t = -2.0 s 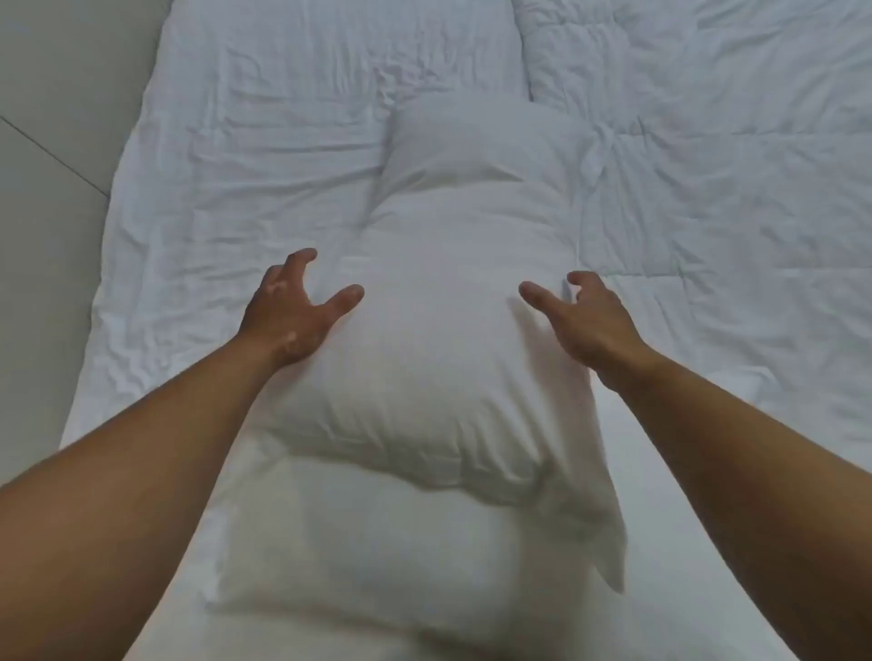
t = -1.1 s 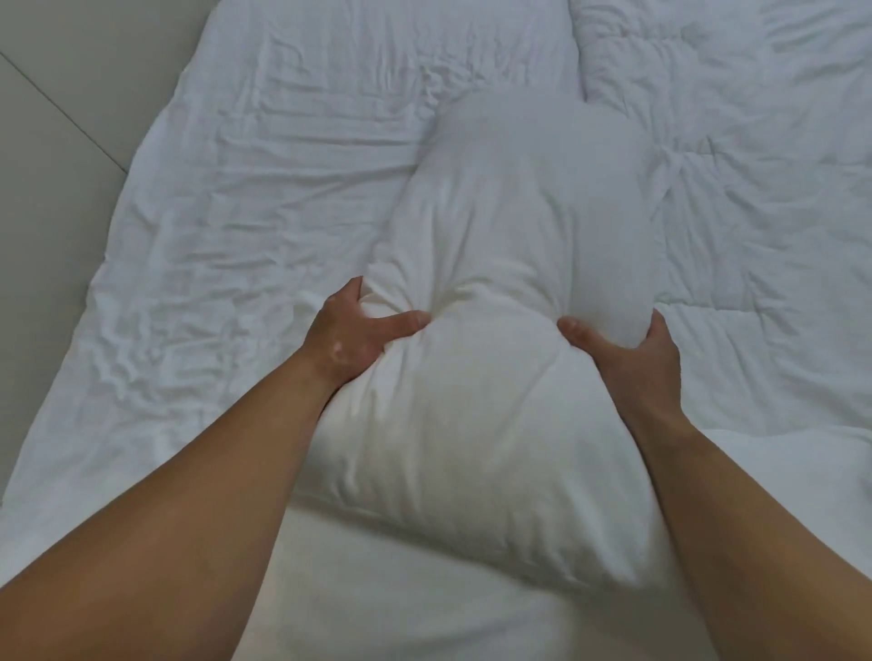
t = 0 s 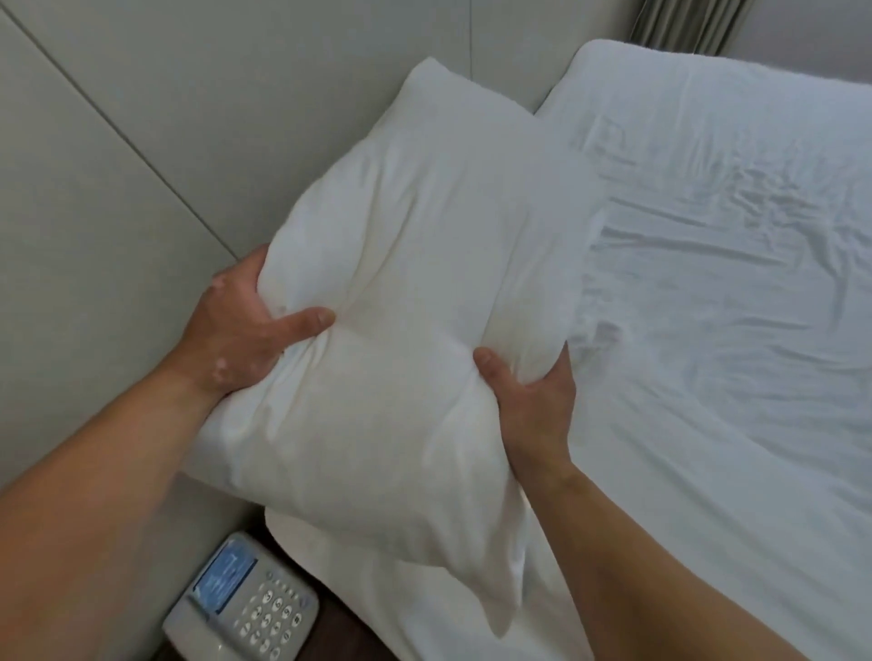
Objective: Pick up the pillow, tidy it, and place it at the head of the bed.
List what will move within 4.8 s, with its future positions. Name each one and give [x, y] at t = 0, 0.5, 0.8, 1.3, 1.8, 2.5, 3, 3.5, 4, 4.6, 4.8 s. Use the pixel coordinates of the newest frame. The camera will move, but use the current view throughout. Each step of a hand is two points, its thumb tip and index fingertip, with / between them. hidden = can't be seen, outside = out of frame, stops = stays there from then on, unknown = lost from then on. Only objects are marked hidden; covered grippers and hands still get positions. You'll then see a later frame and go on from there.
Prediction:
white pillow: [416, 327] [390, 367] [389, 368] [379, 389] [383, 409] [337, 354] [347, 345] [354, 356] [354, 339] stops
white pillow: [736, 525] [736, 525] [736, 525] [736, 525] [736, 525] [736, 525] [736, 525] [736, 525] [736, 525] [736, 525] [730, 605]
left hand: [340, 322]/[318, 261] [309, 409]/[288, 359] [311, 416]/[277, 362] [300, 408]/[270, 375] [285, 450]/[252, 429] [223, 423]/[180, 401] [229, 407]/[177, 403] [267, 418]/[215, 399] [337, 448]/[271, 397] outside outside
right hand: [476, 353]/[520, 323] [404, 448]/[426, 428] [419, 456]/[444, 463] [388, 289]/[344, 251] [417, 308]/[381, 264] [386, 251]/[383, 210] [396, 239]/[401, 204] [407, 258]/[385, 205] [563, 350]/[564, 276] [850, 579]/[848, 494] outside/[856, 498]

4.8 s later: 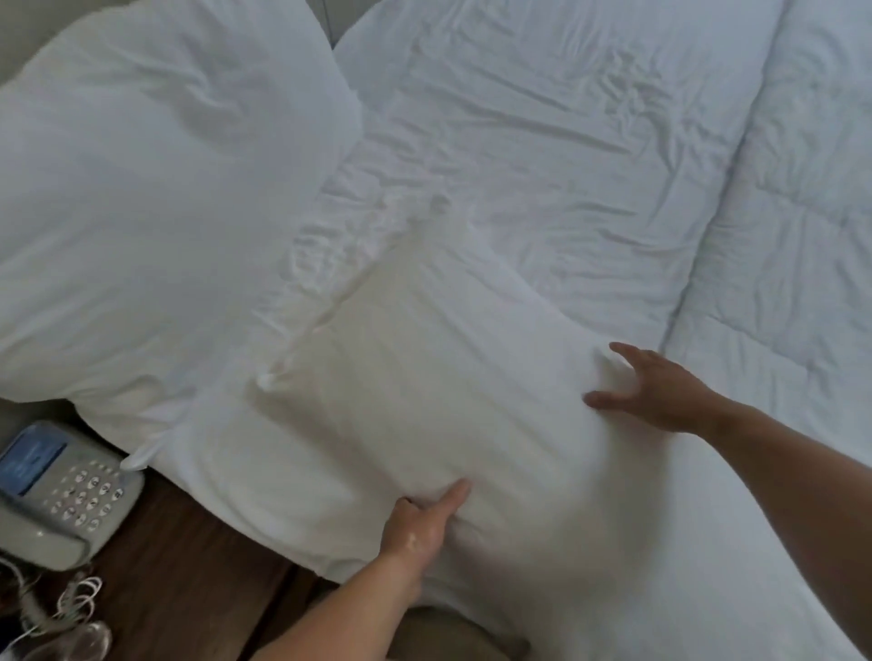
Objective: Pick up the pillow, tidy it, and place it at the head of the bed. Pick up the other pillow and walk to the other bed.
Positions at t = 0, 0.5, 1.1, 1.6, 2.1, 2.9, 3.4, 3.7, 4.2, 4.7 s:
white pillow: [545, 457] [537, 463] [607, 531] outside hidden hidden hidden hidden hidden hidden
left hand: [463, 481]/[444, 509] [482, 494]/[479, 493] [522, 545]/[502, 498] outside/[755, 571] outside unknown
right hand: [583, 399]/[612, 347] [559, 386]/[582, 360] [702, 468]/[713, 482] outside unknown

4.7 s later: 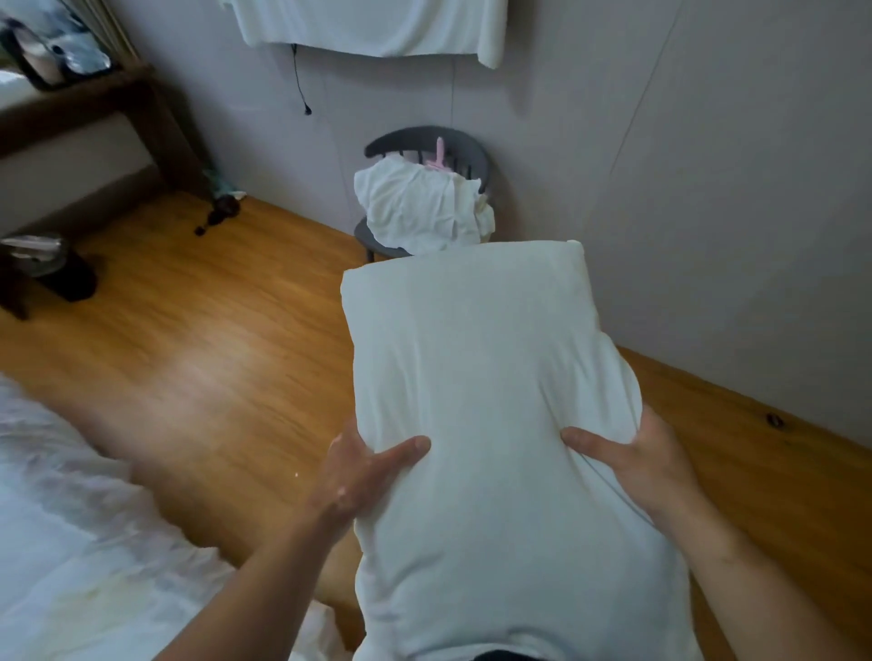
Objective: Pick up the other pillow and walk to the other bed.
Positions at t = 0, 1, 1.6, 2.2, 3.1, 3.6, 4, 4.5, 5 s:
white pillow: [497, 457] [159, 219] outside outside outside outside outside outside outside
left hand: [429, 445]/[399, 415] [98, 217]/[81, 246] outside outside outside outside outside outside outside
right hand: [562, 438]/[587, 387] [181, 184]/[200, 171] outside outside outside outside outside outside outside

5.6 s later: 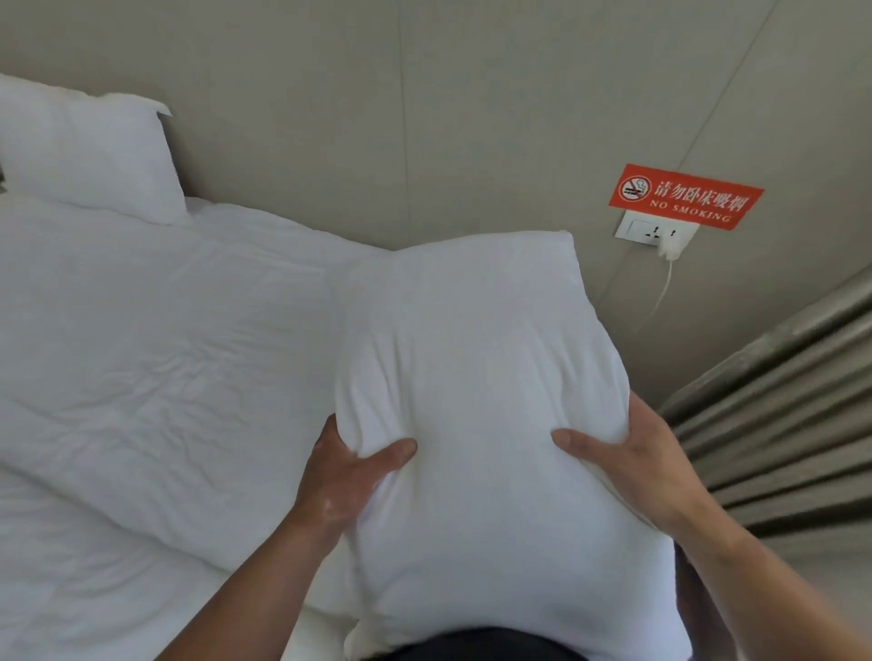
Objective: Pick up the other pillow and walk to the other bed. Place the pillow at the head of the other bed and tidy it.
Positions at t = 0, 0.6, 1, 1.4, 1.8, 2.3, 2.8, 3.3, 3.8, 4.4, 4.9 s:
white pillow: [490, 436] [395, 253] [345, 218] [333, 258] [333, 260] [348, 257] [360, 269] [370, 224] [383, 195] [374, 193] [371, 198]
left hand: [416, 445]/[380, 411] [353, 255]/[309, 259] [314, 253]/[293, 255] [342, 317]/[334, 320] [293, 282]/[275, 289] [288, 248]/[309, 220] [283, 243]/[282, 229] [290, 190]/[288, 179] [300, 159]/[303, 149] [283, 144]/[285, 139] [285, 145]/[295, 144]
right hand: [553, 435]/[573, 388] [439, 237]/[439, 199] [371, 193]/[368, 160] [351, 237]/[342, 211] [345, 257]/[342, 231] [376, 262]/[384, 246] [427, 267]/[443, 254] [436, 227]/[452, 221] [436, 195]/[453, 185] [455, 186]/[464, 177] [444, 197]/[454, 188]

